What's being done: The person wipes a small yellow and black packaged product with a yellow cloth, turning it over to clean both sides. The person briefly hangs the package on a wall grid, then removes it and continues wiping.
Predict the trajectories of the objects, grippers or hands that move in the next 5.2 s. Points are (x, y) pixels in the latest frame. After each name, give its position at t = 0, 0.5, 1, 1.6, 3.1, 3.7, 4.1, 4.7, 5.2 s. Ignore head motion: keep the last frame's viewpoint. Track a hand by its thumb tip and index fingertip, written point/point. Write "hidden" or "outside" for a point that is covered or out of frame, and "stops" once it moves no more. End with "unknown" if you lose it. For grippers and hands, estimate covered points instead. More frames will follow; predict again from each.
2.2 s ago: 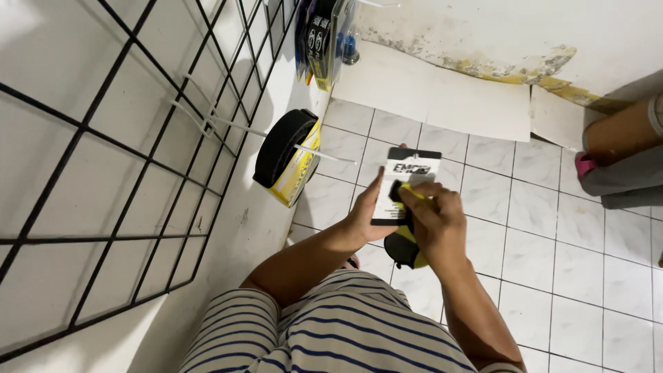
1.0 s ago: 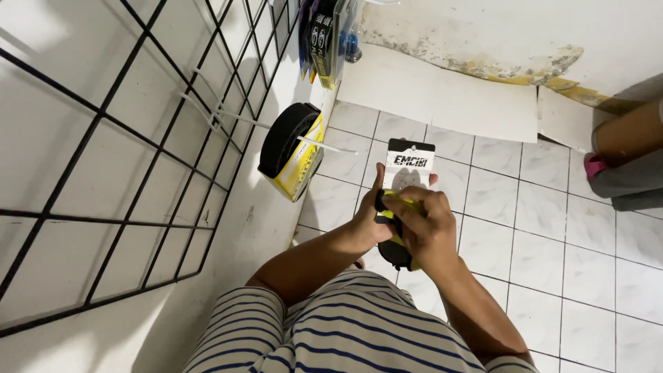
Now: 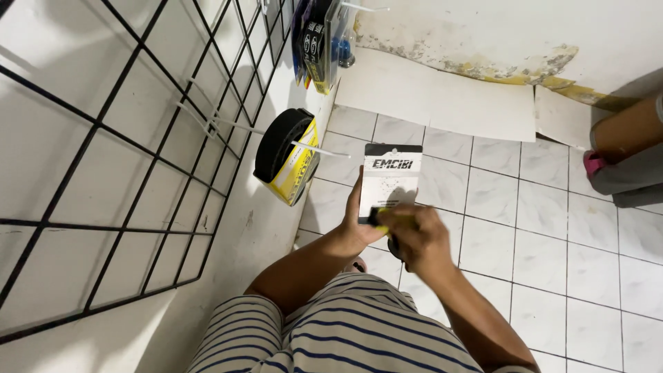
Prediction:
yellow and black brake pad package with white back: (391, 184) (394, 187) (389, 179) (389, 181) (391, 201) (395, 189) (388, 207) (393, 195) (387, 205)
yellow and black cloth: (393, 225) (409, 243) (403, 223) (413, 236) (420, 225) (388, 199) (402, 200) (391, 195) (405, 203)
left hand: (362, 171)/(394, 169) (367, 172)/(396, 173) (370, 167)/(399, 171) (374, 172)/(403, 177) (375, 184)/(401, 191) (372, 180)/(396, 182) (382, 188)/(403, 173) stops
right hand: (386, 223)/(383, 221) (412, 208)/(403, 204) (401, 223)/(395, 215) (423, 214)/(411, 206) (430, 177)/(415, 167) (385, 202)/(374, 197) (400, 183)/(387, 178) (392, 193)/(377, 190) (409, 178)/(394, 173)

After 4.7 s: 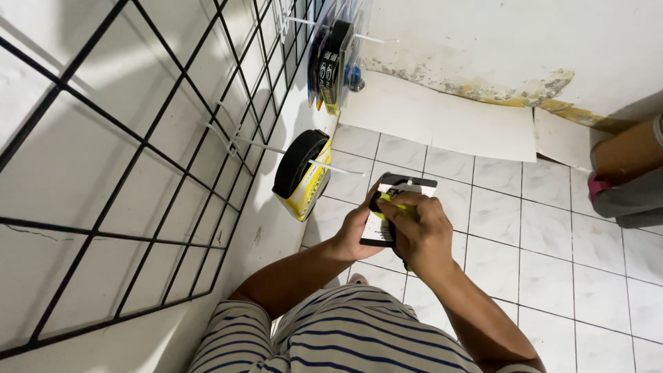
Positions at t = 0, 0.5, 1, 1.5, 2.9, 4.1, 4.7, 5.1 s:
yellow and black brake pad package with white back: (395, 210) (389, 220) (389, 211) (391, 206) (397, 199) (386, 189) (387, 192) (395, 198)
yellow and black cloth: (393, 210) (407, 218) (414, 225) (401, 211) (429, 221) (414, 213) (422, 201) (423, 248)
left hand: (381, 200)/(400, 189) (380, 200)/(401, 187) (371, 193)/(395, 181) (371, 196)/(395, 183) (380, 190)/(405, 185) (364, 178)/(387, 177) (367, 181)/(387, 183) (376, 185)/(397, 187)
right hand: (393, 209)/(379, 205) (409, 193)/(395, 189) (421, 195)/(407, 191) (403, 207)/(390, 207) (432, 204)/(425, 189) (419, 210)/(408, 201) (430, 189)/(416, 183) (432, 192)/(421, 188)

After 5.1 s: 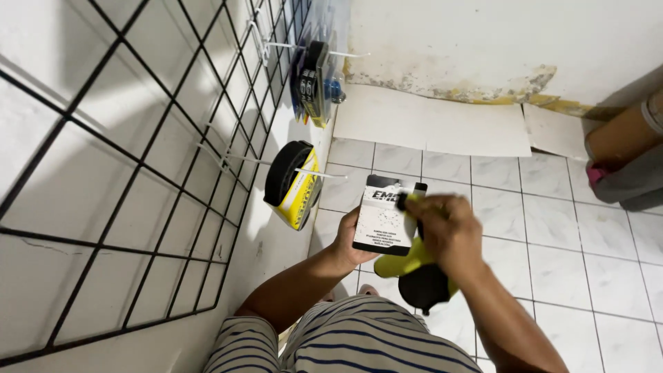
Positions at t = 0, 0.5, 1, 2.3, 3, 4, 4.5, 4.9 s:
yellow and black brake pad package with white back: (387, 216) (391, 214) (392, 214) (390, 237) (383, 214) (396, 238) (386, 211) (384, 210)
yellow and black cloth: (417, 267) (407, 266) (378, 233) (407, 266) (382, 245) (408, 209) (420, 247) (370, 249)
left hand: (367, 205)/(388, 205) (367, 205)/(391, 206) (368, 197)/(393, 200) (378, 223)/(392, 217) (365, 206)/(378, 203) (380, 214)/(395, 190) (362, 199)/(383, 192) (364, 211)/(377, 204)
right hand: (420, 208)/(409, 206) (401, 232)/(396, 230) (385, 241)/(378, 239) (395, 232)/(390, 218) (389, 256)/(379, 244) (418, 208)/(401, 202) (428, 215)/(411, 209) (374, 262)/(366, 248)

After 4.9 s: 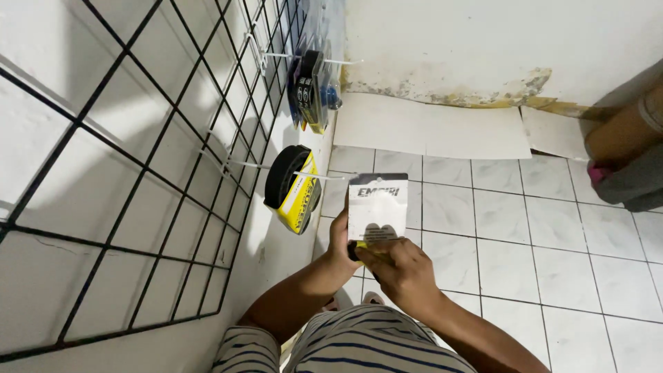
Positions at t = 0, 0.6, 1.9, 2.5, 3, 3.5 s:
yellow and black brake pad package with white back: (377, 212) (380, 224) (375, 202) (376, 201) (384, 201) (384, 205)
yellow and black cloth: (363, 250) (423, 244) (378, 265) (390, 243) (390, 273) (373, 241)
left hand: (357, 214)/(370, 207) (356, 210)/(377, 209) (347, 191)/(387, 183) (351, 188)/(390, 185) (347, 183)/(397, 178) (346, 189)/(398, 179)
right hand: (367, 263)/(358, 249) (425, 198)/(415, 184) (372, 256)/(363, 235) (387, 244)/(380, 244) (387, 245)/(375, 240) (375, 247)/(366, 243)

